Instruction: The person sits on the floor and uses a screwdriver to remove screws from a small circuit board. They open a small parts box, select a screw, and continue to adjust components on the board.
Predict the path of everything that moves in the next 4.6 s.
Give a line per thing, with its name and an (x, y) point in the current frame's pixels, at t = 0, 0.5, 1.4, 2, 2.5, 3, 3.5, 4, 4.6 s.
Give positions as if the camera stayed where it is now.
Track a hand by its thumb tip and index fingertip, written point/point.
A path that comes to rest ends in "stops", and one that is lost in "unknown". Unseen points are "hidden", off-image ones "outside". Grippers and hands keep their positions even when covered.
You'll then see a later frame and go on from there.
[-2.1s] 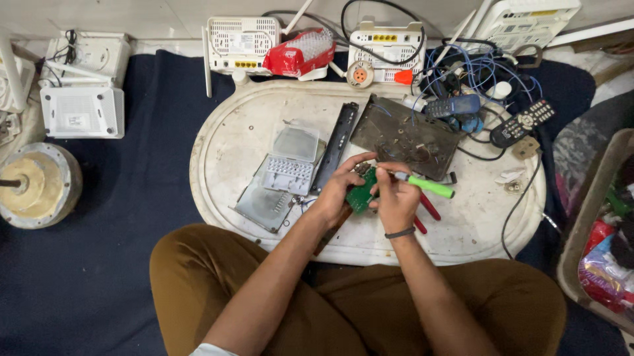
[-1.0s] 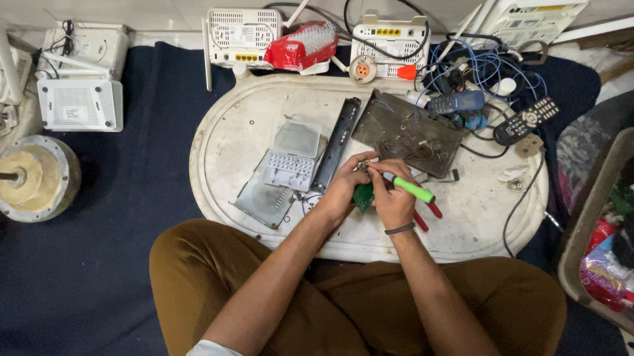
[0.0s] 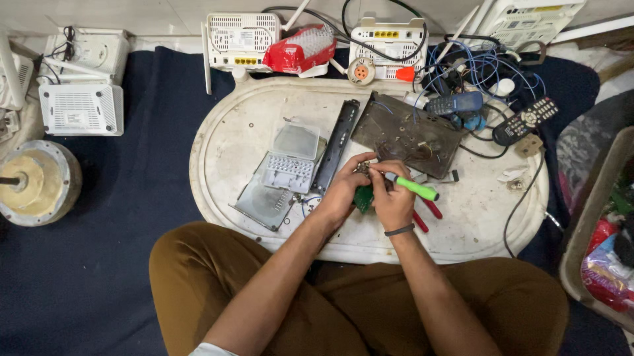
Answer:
green-handled screwdriver: (404, 183) (405, 183) (415, 178) (406, 180) (412, 176) (407, 174) (410, 174) (425, 175) (418, 179)
left hand: (365, 180)/(375, 156) (367, 179)/(376, 156) (364, 178)/(374, 151) (363, 182)/(373, 155) (364, 182)/(374, 154) (362, 182)/(373, 154) (361, 179)/(370, 152) (351, 175)/(363, 148) (372, 187)/(369, 159)
right hand: (373, 171)/(375, 169) (375, 169)/(377, 166) (378, 167)/(381, 165) (371, 172)/(374, 170) (377, 168)/(378, 166) (371, 171)/(371, 169) (375, 169)/(374, 168) (391, 169)/(388, 164) (387, 174)/(385, 168)

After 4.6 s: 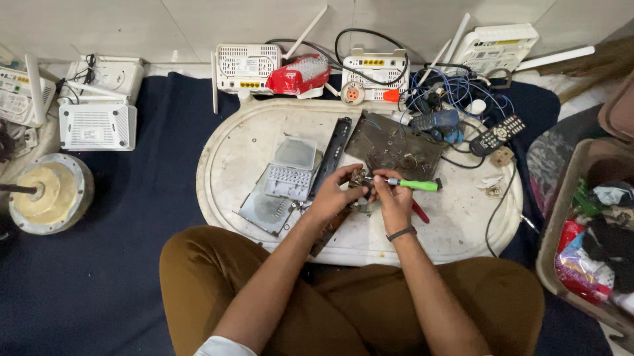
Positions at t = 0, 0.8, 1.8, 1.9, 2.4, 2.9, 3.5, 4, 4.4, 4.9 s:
green-handled screwdriver: (405, 183) (402, 175) (400, 172) (399, 171) (397, 171) (394, 170) (395, 168) stops
left hand: (365, 191)/(361, 167) (358, 189)/(356, 171) (362, 198)/(376, 165) (362, 198)/(376, 164) (364, 194)/(376, 169) stops
right hand: (378, 179)/(376, 174) (376, 173)/(371, 175) (372, 180)/(369, 181) stops

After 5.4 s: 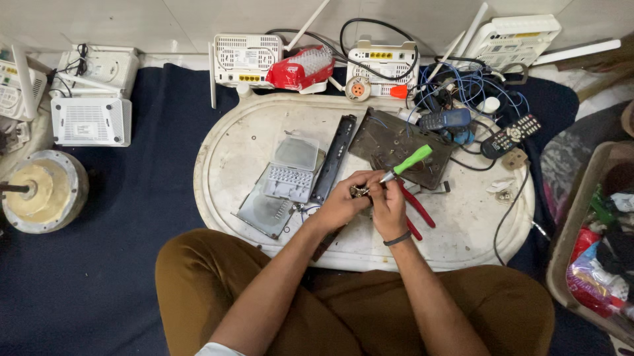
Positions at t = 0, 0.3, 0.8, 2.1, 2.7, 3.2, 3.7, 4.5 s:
green-handled screwdriver: (399, 169) (401, 176) (409, 177) (405, 186) (402, 193) (406, 181) (406, 191) (406, 208)
small green circuit board: (361, 193) (359, 194) (358, 194) (360, 206) (363, 206) (361, 206) (357, 202) (359, 198)
left hand: (367, 202)/(382, 177) (370, 201)/(384, 177) (365, 198)/(375, 167) (359, 190)/(355, 177) (369, 199)/(364, 189) (365, 187)/(370, 191) (353, 174)/(369, 190) (350, 171)/(370, 188)
right hand: (372, 184)/(371, 185) (371, 185)/(369, 187) (378, 180)/(375, 179) (379, 199)/(376, 200) (382, 201)/(374, 191) (391, 192)/(386, 179) (380, 192)/(384, 186) (374, 191)/(375, 189)

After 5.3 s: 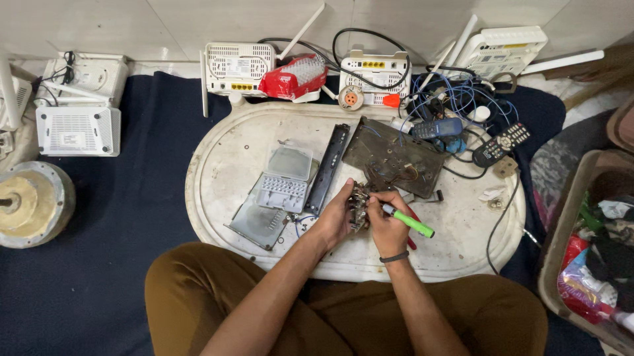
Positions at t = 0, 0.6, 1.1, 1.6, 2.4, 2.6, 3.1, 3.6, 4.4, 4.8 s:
green-handled screwdriver: (401, 217) (398, 217) (398, 214) (397, 215) (395, 215) (394, 215) (392, 214) (401, 219) (442, 279) (451, 264)
small green circuit board: (358, 208) (358, 208) (357, 206) (356, 207) (356, 207) (356, 206) (355, 204) (357, 204) (388, 254) (394, 243)
left hand: (350, 180)/(370, 193) (351, 181)/(373, 194) (349, 179)/(371, 194) (347, 180)/(370, 193) (349, 180)/(369, 194) (348, 180)/(367, 193) (349, 179)/(366, 192) (350, 178)/(361, 188) (387, 225)/(383, 214) (390, 212)/(386, 206)
right hand: (372, 199)/(373, 197) (369, 198)/(371, 197) (369, 198)/(370, 196) (370, 198)/(370, 196) (368, 199)/(369, 197) (367, 198)/(369, 195) (366, 198)/(368, 194) (373, 200)/(372, 197) (410, 257)/(408, 252) (416, 243)/(414, 238)

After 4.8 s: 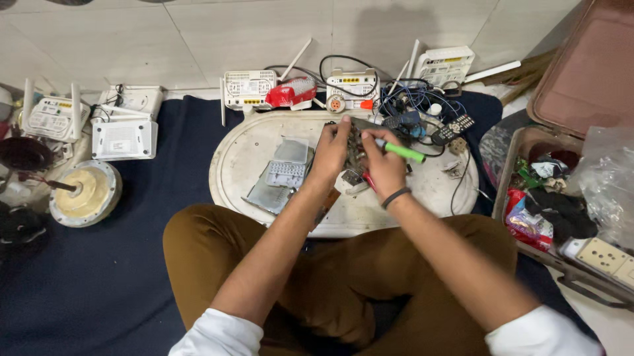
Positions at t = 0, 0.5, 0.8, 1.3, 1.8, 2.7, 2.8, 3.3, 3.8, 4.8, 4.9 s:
green-handled screwdriver: (393, 149) (413, 107) (420, 101) (423, 100) (410, 103) (376, 109) (372, 113) (368, 131) (362, 138) (364, 149) (364, 149)
small green circuit board: (355, 151) (362, 125) (368, 120) (374, 114) (364, 117) (344, 122) (340, 124) (341, 137) (334, 137) (337, 148) (337, 147)
left hand: (345, 116)/(347, 129) (353, 91)/(356, 108) (360, 82)/(357, 98) (365, 78)/(362, 96) (358, 80)/(359, 102) (335, 92)/(336, 112) (333, 93)/(336, 112) (331, 112)/(335, 125) (330, 119)/(337, 126) (336, 128)/(340, 136) (337, 126)/(341, 133)
right hand: (366, 135)/(366, 136) (377, 109)/(378, 108) (383, 102)/(383, 101) (385, 97)/(386, 96) (377, 97)/(378, 99) (350, 103)/(351, 104) (348, 106)/(348, 106) (346, 122)/(346, 123) (344, 128)/(343, 130) (346, 139)/(345, 139) (346, 139)/(345, 139)

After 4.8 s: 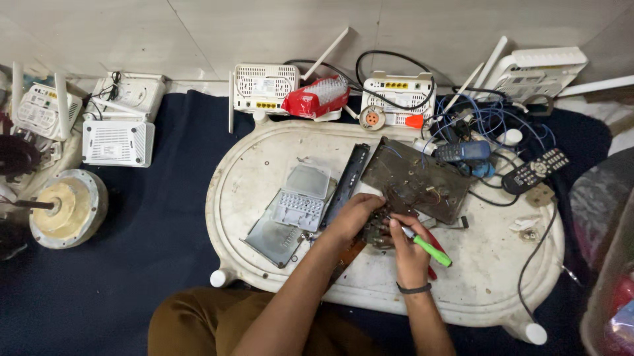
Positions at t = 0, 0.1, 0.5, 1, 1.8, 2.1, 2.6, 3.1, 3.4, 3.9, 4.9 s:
green-handled screwdriver: (419, 241) (419, 243) (426, 230) (429, 245) (418, 247) (419, 248) (417, 249) (420, 251) (416, 248) (432, 248) (433, 250)
left hand: (382, 198)/(386, 203) (383, 197)/(387, 200) (380, 190)/(392, 200) (383, 194)/(399, 209) (380, 197)/(393, 215) (381, 199)/(397, 217) (379, 196)/(394, 216) (380, 197)/(396, 216) (380, 196)/(396, 216) (387, 202)/(401, 211) (380, 202)/(394, 220)
right hand: (394, 222)/(392, 217) (394, 222)/(393, 216) (405, 209)/(402, 205) (409, 222)/(409, 218) (396, 223)/(397, 220) (396, 222)/(398, 220) (394, 221)/(394, 222) (398, 224)/(399, 220) (393, 223)/(395, 221) (412, 225)/(413, 219) (416, 231)/(415, 225)

